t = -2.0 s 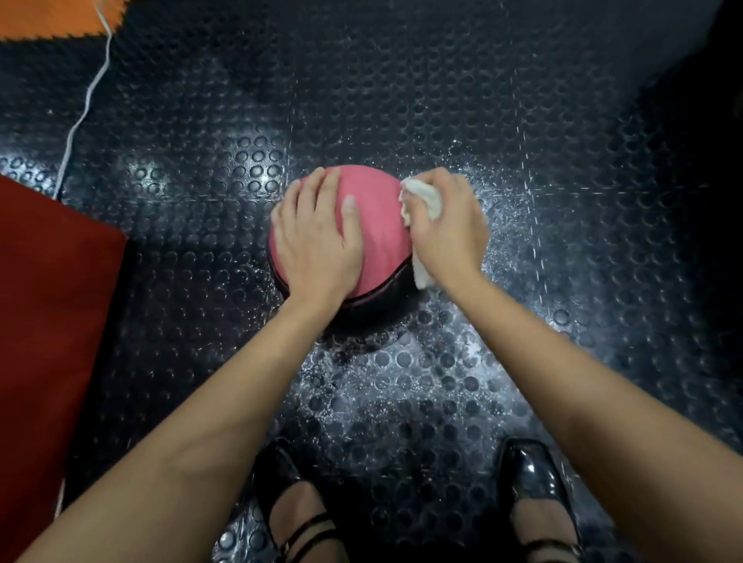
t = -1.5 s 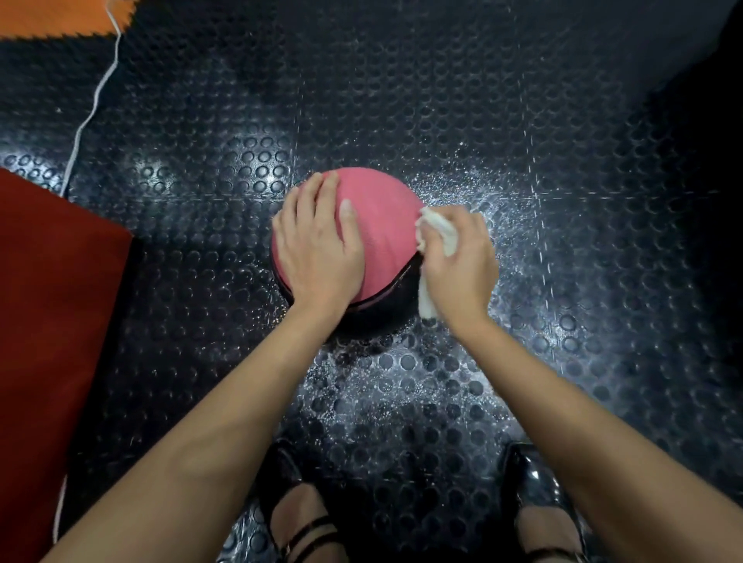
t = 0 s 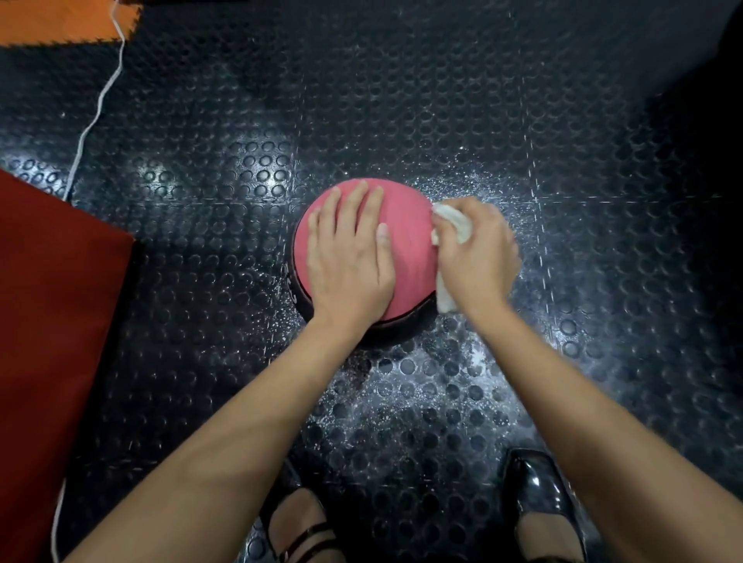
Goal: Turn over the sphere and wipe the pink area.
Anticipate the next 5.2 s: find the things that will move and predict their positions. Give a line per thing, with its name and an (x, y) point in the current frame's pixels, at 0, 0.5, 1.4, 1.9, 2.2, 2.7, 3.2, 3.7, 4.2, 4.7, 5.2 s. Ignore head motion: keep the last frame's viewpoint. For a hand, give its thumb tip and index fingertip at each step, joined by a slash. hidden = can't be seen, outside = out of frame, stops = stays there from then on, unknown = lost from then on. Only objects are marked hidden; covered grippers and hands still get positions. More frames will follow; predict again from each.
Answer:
pink and black medicine ball: (369, 259) (371, 258) (373, 265) (373, 267) (375, 266) (370, 266) (349, 261) (344, 270) stops
white cleaning cloth: (450, 239) (442, 225) (460, 241) (435, 228) (434, 214) (442, 229) (430, 238) (432, 253) (425, 254) (421, 271) (401, 272)
left hand: (378, 222)/(369, 188) (384, 218)/(374, 186) (387, 234)/(378, 198) (393, 240)/(384, 201) (399, 241)/(391, 203) (381, 233)/(371, 199) (355, 200)/(357, 174) (350, 216)/(342, 186) (345, 209)/(330, 182) (337, 208)/(326, 182) (336, 209)/(328, 180)
right hand: (442, 212)/(441, 204) (428, 192)/(427, 190) (438, 193)/(438, 193) (408, 190)/(409, 186) (404, 180)/(406, 178) (416, 192)/(416, 191) (411, 191)/(408, 190) (423, 215)/(424, 209) (411, 228)/(415, 216) (411, 244)/(411, 228) (392, 270)/(394, 248)

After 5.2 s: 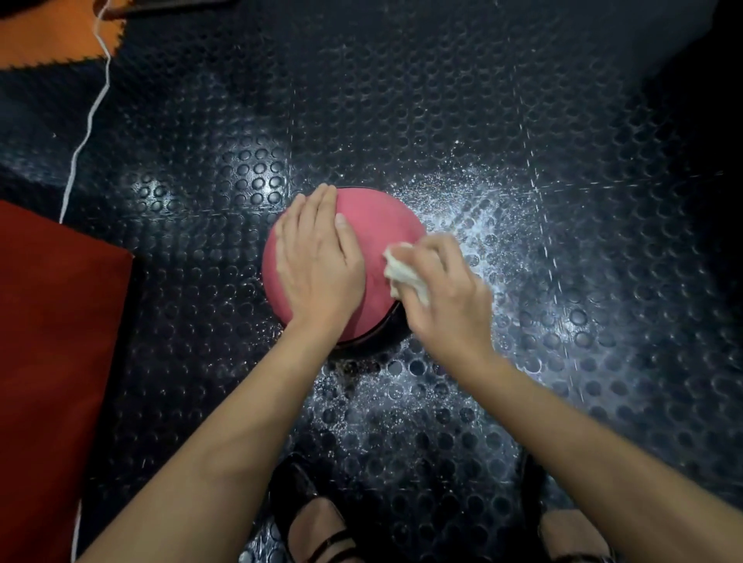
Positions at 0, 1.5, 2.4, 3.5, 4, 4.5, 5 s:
white cleaning cloth: (405, 274) (406, 240) (399, 229) (421, 240) (412, 246) (402, 256) (428, 259)
left hand: (334, 215)/(324, 185) (343, 220)/(337, 189) (342, 221)/(329, 193) (335, 229)/(324, 199) (337, 223)/(324, 193) (352, 228)/(351, 197) (349, 228)/(347, 197)
right hand: (395, 272)/(396, 250) (384, 217)/(386, 192) (384, 198)/(384, 201) (408, 212)/(403, 207) (400, 223)/(397, 216) (398, 244)/(392, 226) (423, 233)/(421, 219)

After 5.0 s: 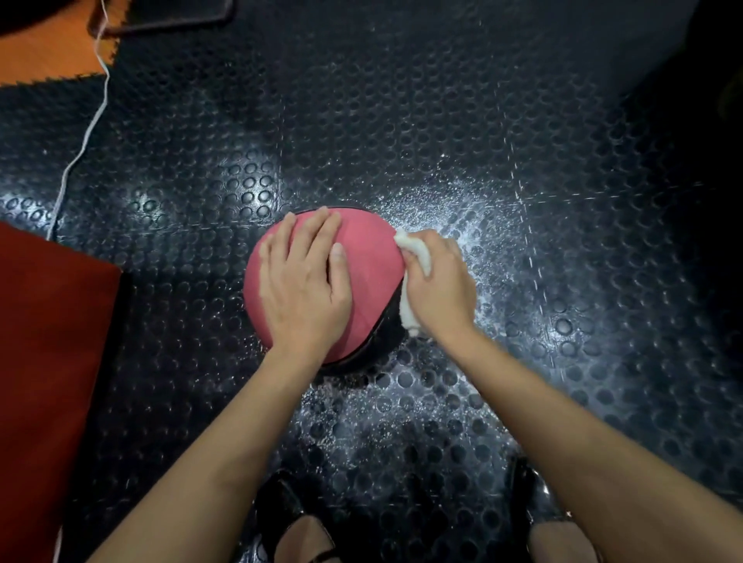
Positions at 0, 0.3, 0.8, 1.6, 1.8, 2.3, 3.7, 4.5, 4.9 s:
white cleaning cloth: (412, 272) (415, 276) (386, 274) (406, 258) (388, 255) (398, 237) (402, 270) (437, 290) (436, 315)
left hand: (331, 243)/(330, 213) (333, 247)/(332, 214) (332, 235)/(333, 205) (345, 244)/(342, 213) (343, 244)/(341, 212) (348, 243)/(336, 208) (338, 240)/(330, 209) (344, 219)/(339, 193) (275, 203)/(299, 233)
right hand: (406, 247)/(405, 233) (413, 257)/(412, 241) (381, 285)/(373, 256) (398, 232)/(394, 227) (377, 234)/(373, 227) (376, 198)/(376, 205) (389, 244)/(385, 234) (432, 251)/(425, 255) (442, 270)/(415, 294)

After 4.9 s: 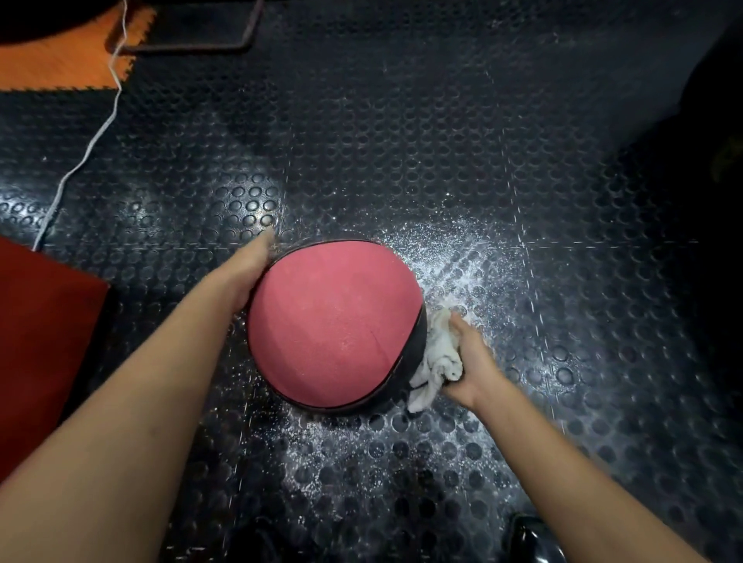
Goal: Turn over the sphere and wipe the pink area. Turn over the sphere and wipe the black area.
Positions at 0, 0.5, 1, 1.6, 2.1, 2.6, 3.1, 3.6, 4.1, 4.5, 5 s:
pink and black medicine ball: (338, 327) (360, 311) (364, 333) (364, 328) (368, 331) (369, 331) (370, 329) (368, 328) (372, 329) (383, 329) (384, 327)
white cleaning cloth: (437, 358) (463, 297) (461, 303) (392, 316) (405, 277) (429, 269) (495, 249) (423, 278) (395, 275) (416, 270) (425, 289)
left hand: (280, 232)/(301, 264) (280, 257)/(311, 275) (403, 373)/(366, 238) (394, 372)/(358, 233) (404, 384)/(358, 238) (410, 382)/(358, 236) (416, 374)/(359, 230) (412, 371)/(345, 231) (412, 359)/(349, 231) (427, 364)/(363, 232) (430, 356)/(375, 228)
right hand: (445, 312)/(415, 333) (453, 270)/(443, 279) (450, 266)/(443, 254) (373, 334)/(371, 319) (399, 290)/(382, 273) (425, 277)/(409, 261) (467, 261)/(515, 173) (390, 259)/(391, 243) (385, 297)/(373, 271) (406, 291)/(394, 267) (418, 314)/(400, 290)

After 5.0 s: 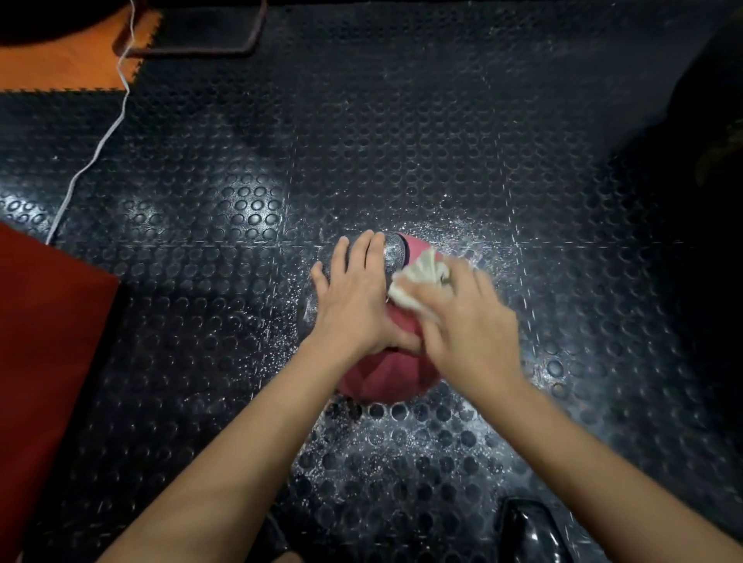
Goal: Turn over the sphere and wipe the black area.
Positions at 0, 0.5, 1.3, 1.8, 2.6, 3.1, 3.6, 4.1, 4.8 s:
pink and black medicine ball: (384, 318) (391, 318) (388, 322) (372, 319) (365, 325) (371, 326) (360, 330) stops
white cleaning cloth: (423, 282) (427, 258) (432, 277) (432, 259) (425, 299) (437, 252) (409, 297) (436, 267) (413, 303)
left hand: (427, 345)/(377, 226) (432, 346)/(379, 227) (429, 358)/(381, 233) (395, 361)/(379, 234) (402, 367)/(377, 237) (403, 386)/(395, 251) (404, 380)/(374, 248) (413, 377)/(378, 247) (405, 375)/(370, 245)
right hand: (416, 306)/(400, 283) (414, 269)/(402, 250) (423, 295)/(411, 270) (417, 227)/(425, 255) (444, 261)/(423, 245) (428, 243)/(427, 236) (389, 302)/(398, 279) (413, 256)/(425, 248) (390, 300)/(394, 275)

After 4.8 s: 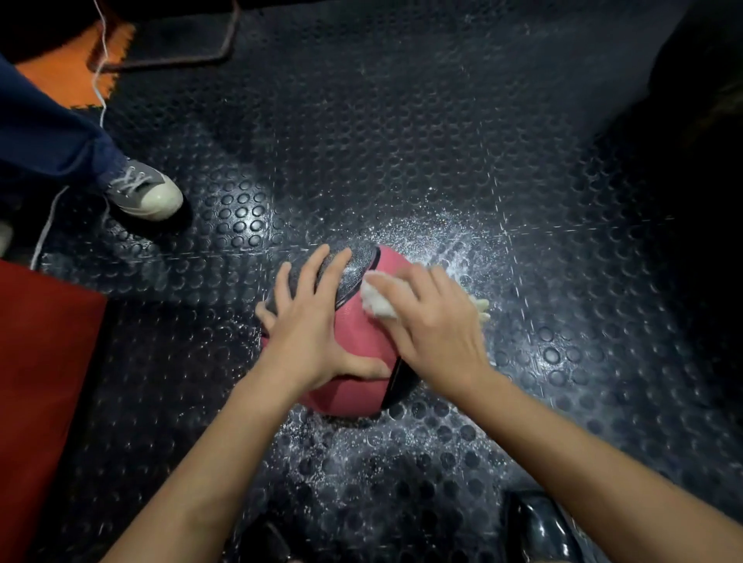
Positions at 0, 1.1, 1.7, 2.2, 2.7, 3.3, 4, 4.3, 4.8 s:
pink and black medicine ball: (347, 330) (349, 319) (346, 312) (350, 318) (350, 318) (356, 315) (347, 312) (344, 313) (342, 318)
white cleaning cloth: (397, 301) (447, 296) (405, 279) (380, 291) (399, 308) (374, 258) (390, 298) (375, 286) (390, 318)
left hand: (394, 375)/(350, 244) (398, 324)/(330, 224) (374, 331)/(308, 226) (384, 349)/(317, 230) (380, 352)/(324, 228) (394, 348)/(333, 228) (378, 339)/(325, 224) (372, 332)/(316, 227) (373, 351)/(314, 231)
right hand: (372, 299)/(376, 274) (430, 277)/(442, 262) (388, 286)/(392, 250) (376, 299)/(357, 276) (402, 314)/(380, 293) (362, 264)/(347, 244) (382, 301)/(365, 283) (364, 289)/(351, 276) (387, 322)/(368, 304)

